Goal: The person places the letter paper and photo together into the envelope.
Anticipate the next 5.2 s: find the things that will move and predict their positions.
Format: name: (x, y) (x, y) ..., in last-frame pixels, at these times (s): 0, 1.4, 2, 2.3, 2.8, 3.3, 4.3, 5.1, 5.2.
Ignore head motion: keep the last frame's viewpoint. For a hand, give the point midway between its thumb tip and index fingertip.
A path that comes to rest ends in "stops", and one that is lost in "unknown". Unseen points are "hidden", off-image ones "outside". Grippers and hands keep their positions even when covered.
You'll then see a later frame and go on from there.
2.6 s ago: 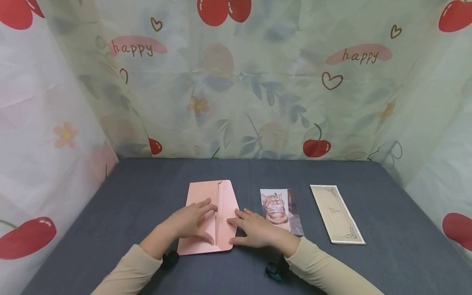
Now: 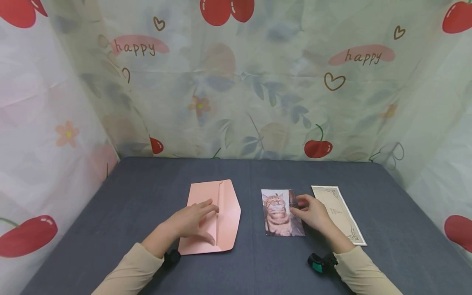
cat photo: (282, 212) (283, 210) (282, 208) (282, 206) (278, 203) (274, 201) (267, 200) (260, 201) (260, 201)
right hand: (292, 202) (295, 204) (295, 201) (294, 199) (291, 195) (288, 194) (281, 193) (274, 193) (274, 193)

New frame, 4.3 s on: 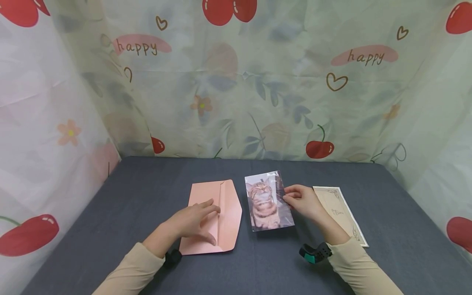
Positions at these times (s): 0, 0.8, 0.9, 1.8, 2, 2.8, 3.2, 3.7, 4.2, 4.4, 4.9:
cat photo: (268, 201) (262, 202) (261, 202) (255, 203) (254, 204) (250, 205) (248, 206) (245, 207) (243, 208) (242, 209) (240, 209)
right hand: (283, 193) (276, 194) (276, 194) (269, 195) (268, 195) (264, 196) (262, 197) (260, 198) (258, 198) (257, 199) (254, 200)

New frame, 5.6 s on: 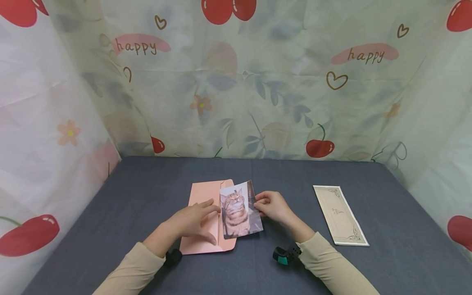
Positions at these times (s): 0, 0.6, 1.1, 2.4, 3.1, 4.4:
cat photo: (240, 210) (241, 210) (237, 210) (223, 209) (219, 210) (213, 210)
right hand: (255, 201) (254, 201) (251, 200) (239, 198) (235, 199) (229, 200)

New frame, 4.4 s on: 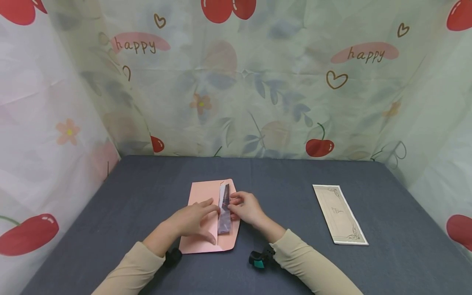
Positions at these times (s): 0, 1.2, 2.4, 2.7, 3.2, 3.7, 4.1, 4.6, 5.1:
right hand: (229, 200) (224, 201) (221, 201) (222, 200) (228, 199) (238, 202) (257, 197) (289, 188) (317, 187)

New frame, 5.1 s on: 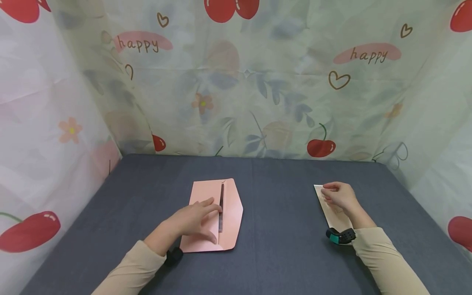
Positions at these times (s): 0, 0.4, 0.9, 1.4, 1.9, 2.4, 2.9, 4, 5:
folded cream letter paper: (340, 213) (340, 213) (340, 213) (340, 214) (339, 213) (338, 212) (333, 208) (320, 201) (307, 199)
right hand: (319, 187) (333, 189) (340, 195) (339, 198) (339, 201) (341, 196) (338, 191) (325, 181) (312, 179)

